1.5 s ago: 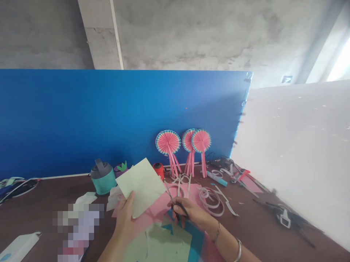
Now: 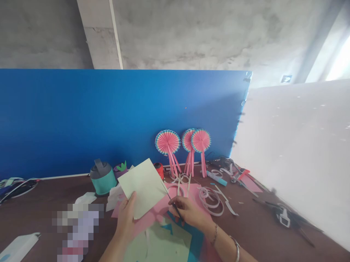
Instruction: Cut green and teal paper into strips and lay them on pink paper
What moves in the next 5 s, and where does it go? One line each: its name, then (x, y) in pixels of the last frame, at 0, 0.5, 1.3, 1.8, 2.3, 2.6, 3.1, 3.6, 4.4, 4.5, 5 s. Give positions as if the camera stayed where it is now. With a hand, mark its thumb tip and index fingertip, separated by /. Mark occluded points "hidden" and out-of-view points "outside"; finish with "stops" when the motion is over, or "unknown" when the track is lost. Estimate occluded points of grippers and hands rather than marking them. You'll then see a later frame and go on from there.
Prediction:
light green paper sheet: (143, 187) (143, 187) (143, 187) (143, 188) (143, 188) (143, 188) (142, 188) (149, 191) stops

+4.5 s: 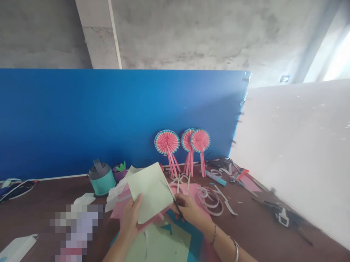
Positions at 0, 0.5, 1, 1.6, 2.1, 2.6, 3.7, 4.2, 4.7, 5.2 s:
light green paper sheet: (150, 191) (150, 191) (150, 192) (152, 193) (154, 194) (157, 196) (157, 196) (157, 196) (159, 198) (162, 201)
black-handled scissors: (174, 199) (175, 199) (175, 199) (175, 199) (176, 199) (177, 196) hidden (178, 196) (179, 195) (181, 194)
right hand: (172, 210)/(171, 208) (173, 208)/(172, 207) (171, 207)/(172, 207) (170, 208)/(170, 206) (170, 206)/(171, 201) (173, 204)/(168, 199) unknown

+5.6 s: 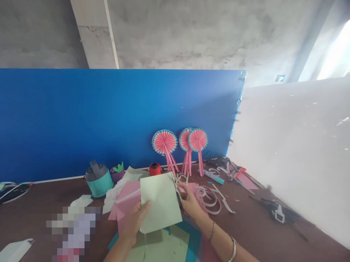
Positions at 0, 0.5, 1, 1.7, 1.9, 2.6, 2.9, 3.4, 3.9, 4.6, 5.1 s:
light green paper sheet: (160, 202) (160, 202) (151, 194) (146, 192) (145, 192) (146, 192) (144, 190) stops
black-handled scissors: (179, 194) (178, 195) (176, 196) (183, 189) (181, 193) (183, 190) (181, 196) (178, 195) (172, 205) stops
left hand: (153, 200)/(155, 200) (152, 200)/(154, 200) (145, 195)/(146, 194) (141, 193)/(142, 192) (142, 194)/(141, 192) (141, 194)/(141, 192) (138, 195)/(138, 194) (139, 192)/(136, 188) stops

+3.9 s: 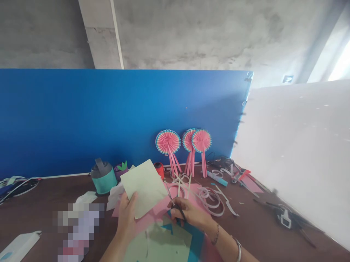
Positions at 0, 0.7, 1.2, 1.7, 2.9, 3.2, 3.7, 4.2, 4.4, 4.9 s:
light green paper sheet: (145, 188) (145, 189) (145, 189) (145, 189) (145, 189) (145, 189) (145, 189) (145, 190) (147, 190) (151, 192)
left hand: (138, 190)/(138, 185) (141, 190)/(138, 184) (140, 190)/(138, 185) (142, 190)/(139, 185) (140, 191)/(138, 186) (140, 191)/(137, 187) (141, 191)/(138, 186) (142, 191)/(139, 185) (143, 191)/(139, 186) (148, 192)/(143, 185)

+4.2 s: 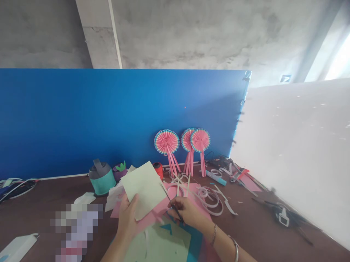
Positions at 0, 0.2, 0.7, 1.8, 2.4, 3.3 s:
light green paper sheet: (144, 190) (146, 190) (150, 192) (151, 192) (153, 194) (157, 196)
right hand: (167, 213)/(169, 210) (167, 210)/(168, 209) (168, 211)/(169, 209) (171, 209)/(173, 209) (174, 213)/(170, 207) (176, 209)/(169, 203)

